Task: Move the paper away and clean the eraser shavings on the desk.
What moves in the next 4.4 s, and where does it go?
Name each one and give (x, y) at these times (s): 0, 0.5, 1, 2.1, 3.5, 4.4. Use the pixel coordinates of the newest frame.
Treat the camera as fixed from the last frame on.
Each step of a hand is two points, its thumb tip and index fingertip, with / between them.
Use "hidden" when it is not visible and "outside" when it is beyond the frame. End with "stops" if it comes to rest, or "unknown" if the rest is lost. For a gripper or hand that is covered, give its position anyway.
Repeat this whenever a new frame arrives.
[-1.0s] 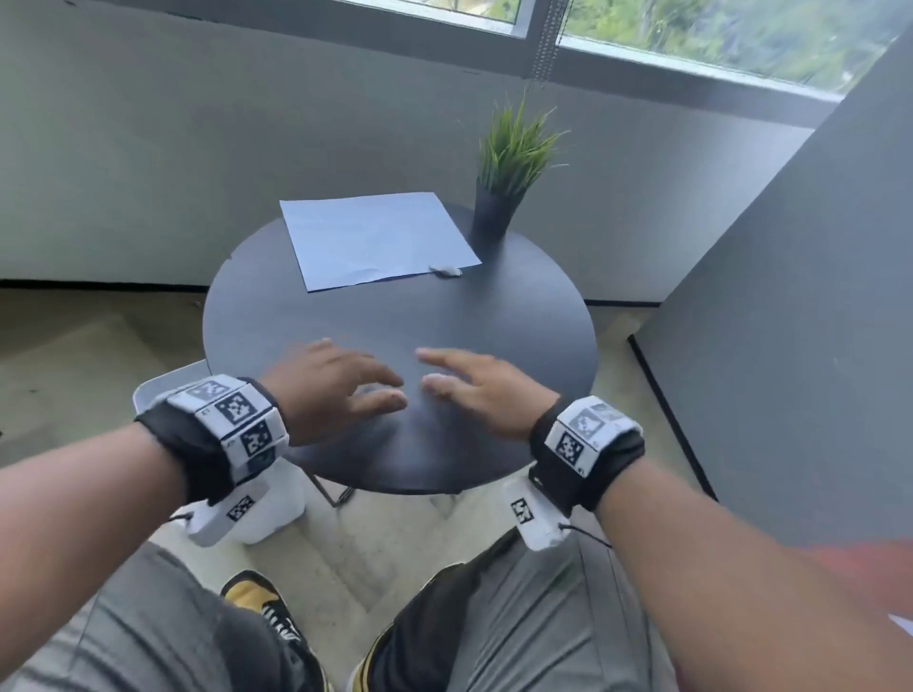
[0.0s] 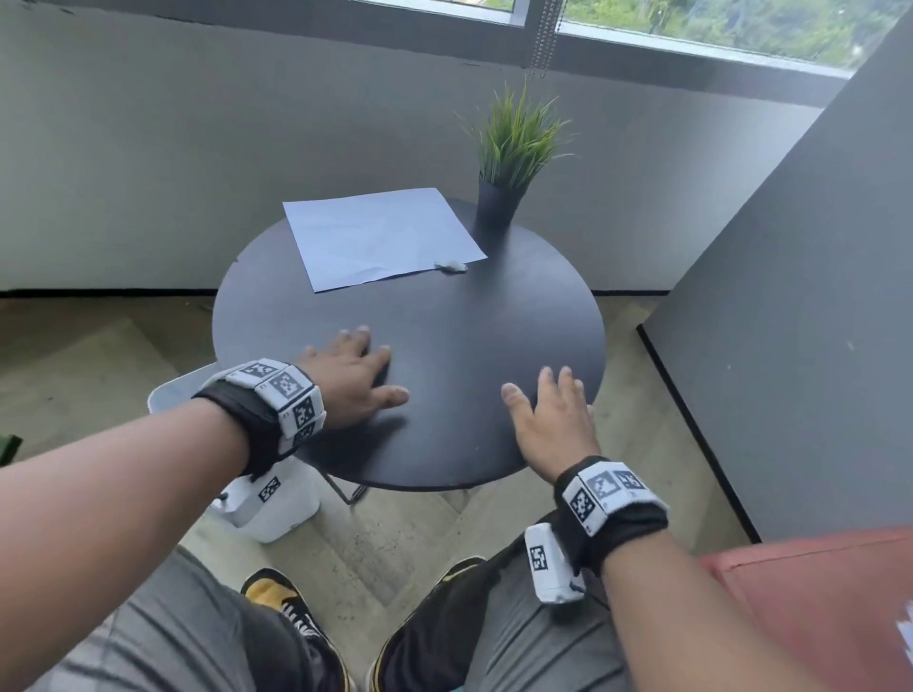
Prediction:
white plastic waste bin: (285, 492) (285, 492) (227, 445) (192, 499) (181, 488) (194, 478)
left hand: (409, 390)/(392, 358) (174, 367)/(134, 350) (195, 477)/(189, 471) (146, 487)/(156, 493) (144, 485)/(153, 490) (151, 475)/(168, 472)
right hand: (508, 387)/(546, 365) (426, 381)/(465, 352) (456, 402)/(505, 379) (406, 381)/(459, 360) (205, 489)/(200, 458) (364, 355)/(407, 321)

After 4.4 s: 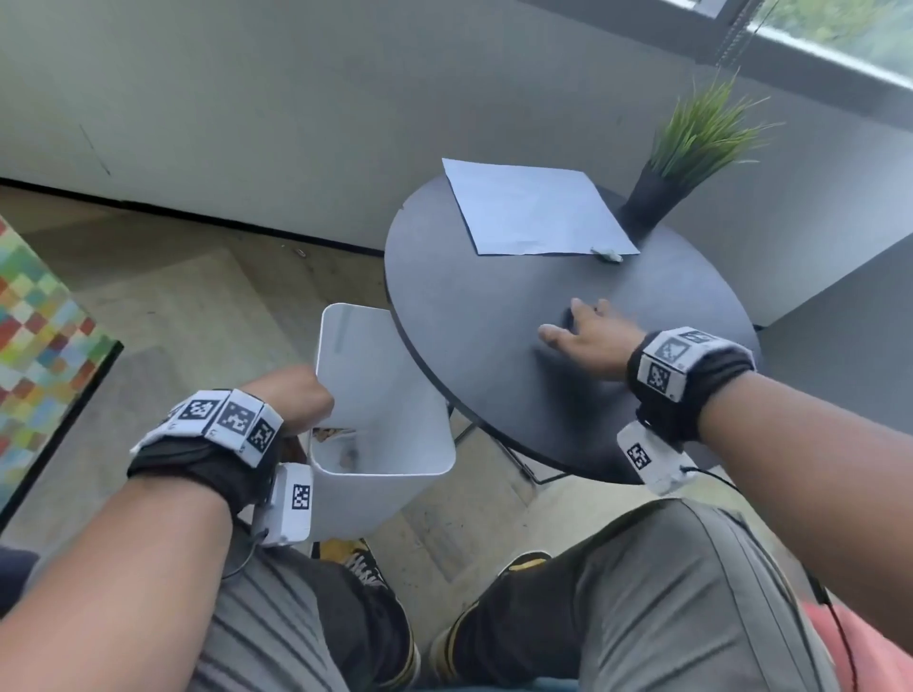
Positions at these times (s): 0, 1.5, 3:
white plastic waste bin: (377, 418) (354, 427) (378, 414)
right hand: (540, 329)/(575, 303) (384, 426)/(391, 343) (459, 362)/(462, 310)

